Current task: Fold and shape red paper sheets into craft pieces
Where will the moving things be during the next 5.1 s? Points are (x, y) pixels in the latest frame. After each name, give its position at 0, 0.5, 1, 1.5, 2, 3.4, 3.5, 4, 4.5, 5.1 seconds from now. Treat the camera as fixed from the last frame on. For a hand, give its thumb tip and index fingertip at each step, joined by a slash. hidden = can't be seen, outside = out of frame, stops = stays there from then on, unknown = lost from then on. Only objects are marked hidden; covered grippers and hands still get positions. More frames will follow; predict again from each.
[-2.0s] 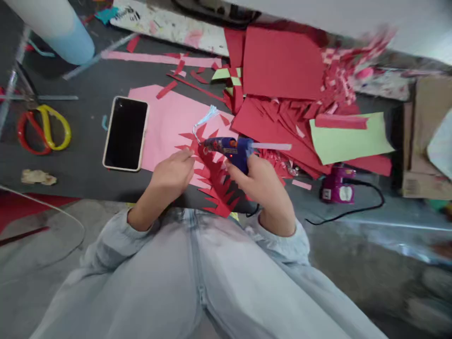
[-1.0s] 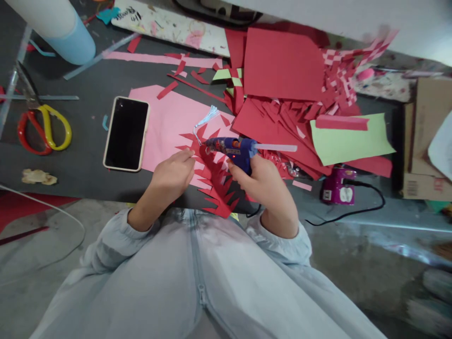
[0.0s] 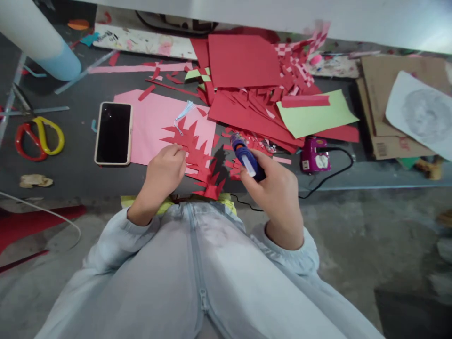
blue hot glue gun: (245, 158) (278, 174) (265, 165) stops
left hand: (181, 160)/(185, 156) (201, 169)/(202, 169) (196, 174)/(198, 174) (186, 164)/(190, 158) (184, 161)/(188, 150) (183, 160)/(187, 150) (183, 160)/(187, 150) (183, 160)/(187, 151) (183, 160)/(187, 150) (180, 158)/(186, 149)
right hand: (243, 169)/(245, 152) (276, 186)/(289, 172) (261, 174)/(273, 166) (238, 158)/(239, 152) (199, 145)/(188, 135) (202, 146)/(194, 136) (200, 146)/(193, 135) (199, 147)/(190, 134) (203, 145)/(197, 135) (221, 137)/(219, 143)

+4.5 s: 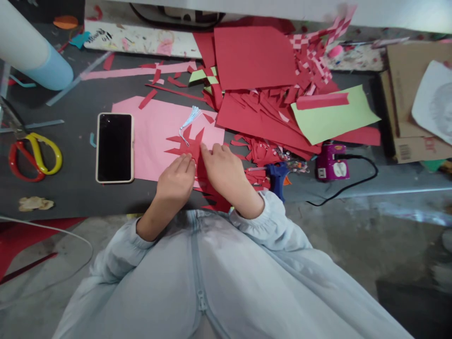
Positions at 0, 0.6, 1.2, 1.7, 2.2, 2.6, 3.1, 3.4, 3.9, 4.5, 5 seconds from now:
red jagged paper cutout with blue tassel: (201, 171) (201, 171) (205, 170) (223, 174) hidden hidden hidden (192, 65) hidden hidden hidden
left hand: (191, 173)/(194, 160) (188, 171)/(194, 160) (216, 207)/(217, 202) (216, 158)/(212, 159) unknown
right hand: (213, 156)/(204, 143) (233, 149)/(229, 152) (253, 187)/(250, 185) (271, 178)/(268, 176) (239, 121)/(253, 84) (201, 158)/(191, 132) (215, 173)/(198, 167) (219, 178)/(203, 172) (226, 162)/(218, 130) (225, 141)/(216, 143) (222, 132)/(225, 100)

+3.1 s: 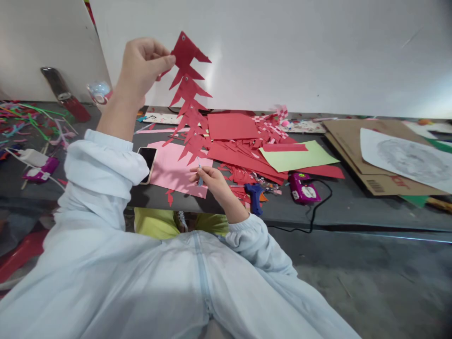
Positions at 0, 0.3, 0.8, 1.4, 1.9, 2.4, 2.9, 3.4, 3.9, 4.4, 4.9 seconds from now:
red jagged paper cutout with blue tassel: (189, 97) (182, 121) (195, 96) (188, 88) (189, 84) (189, 88) (196, 84) (192, 85) (181, 130) (187, 144) (192, 157)
left hand: (181, 60)/(166, 60) (170, 88)/(156, 88) (185, 63)/(171, 61) (181, 53)/(163, 50) (190, 44)/(169, 42) (183, 51)/(173, 48) (185, 42)/(180, 44) (175, 39)/(172, 38) (149, 114)/(145, 113) (159, 138)/(156, 139) (164, 163)/(164, 165)
right hand: (196, 168)/(191, 172) (201, 176)/(196, 179) (204, 165)/(205, 153) (206, 156)/(205, 162) (205, 153)/(210, 140) (202, 156)/(200, 160) (212, 166)/(211, 161) (187, 161)/(187, 165) (220, 142)/(219, 149) (227, 147)/(225, 151) (235, 152)/(233, 153)

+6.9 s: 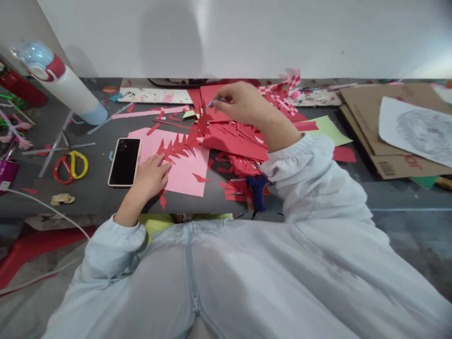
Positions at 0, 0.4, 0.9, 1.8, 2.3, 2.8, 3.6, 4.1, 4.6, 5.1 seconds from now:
red jagged paper cutout with blue tassel: (187, 145) (188, 144) (187, 145) (176, 143) (176, 149) (177, 151) (170, 143) (168, 149) (170, 134) (178, 119)
left hand: (165, 174)/(171, 166) (159, 165)/(158, 158) (164, 158)/(161, 150) (144, 154)/(143, 152) (144, 153)/(144, 150) (146, 156)/(146, 152) (136, 135)/(132, 132) (134, 134)/(129, 127) (143, 112)/(137, 105) (158, 78)/(149, 75)
right hand: (214, 104)/(214, 110) (214, 106)/(214, 113) (221, 109)/(222, 116) (234, 127)/(232, 132) (234, 138)/(232, 144) (234, 143)/(229, 146) (224, 154)/(225, 157) (209, 139)/(215, 142) (201, 168)/(200, 149) (175, 158)/(185, 141)

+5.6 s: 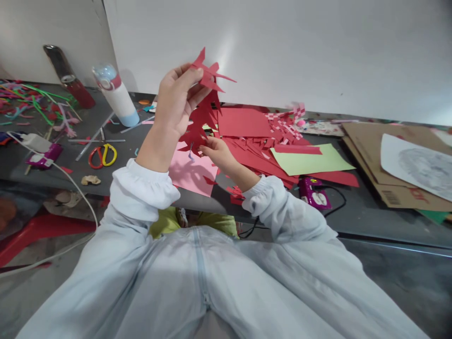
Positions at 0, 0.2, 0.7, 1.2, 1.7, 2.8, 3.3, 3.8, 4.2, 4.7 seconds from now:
red jagged paper cutout with blue tassel: (201, 111) (197, 116) (196, 129) (192, 134) (193, 137) (194, 138) (194, 138) (193, 138) stops
left hand: (196, 76)/(194, 69) (191, 79)/(188, 71) (183, 95)/(178, 94) (181, 103)/(174, 103) (179, 107)/(174, 107) (183, 111)/(178, 108) (183, 111)/(178, 108) (181, 114)/(177, 110) stops
right hand: (197, 148)/(195, 145) (196, 153)/(197, 152) (202, 161)/(205, 161) (202, 164)/(207, 163) (203, 164)/(211, 163) (192, 166)/(200, 168) (190, 171)/(198, 170) (192, 173)/(197, 170) (190, 176)/(195, 173) (190, 170)/(195, 172)

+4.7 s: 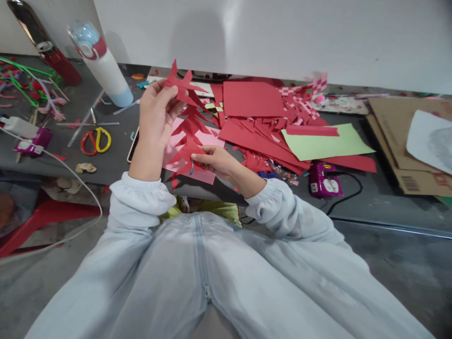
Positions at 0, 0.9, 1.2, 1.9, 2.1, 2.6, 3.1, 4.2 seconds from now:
red jagged paper cutout with blue tassel: (189, 121) (190, 121) (187, 120) (206, 83) (201, 104) (185, 130) (191, 149) (191, 150)
left hand: (176, 89)/(170, 84) (174, 88)/(169, 84) (169, 86)/(163, 80) (166, 76)/(160, 66) (166, 91)/(160, 84) (161, 140)/(155, 133) (166, 170)/(159, 160) (162, 177)/(163, 173)
right hand: (189, 158)/(195, 159) (195, 154)/(200, 160) (194, 159)/(194, 160) (235, 115)/(236, 123) (237, 112)/(232, 115) (219, 121)/(213, 122) (220, 130)/(212, 130) (223, 131)/(225, 131)

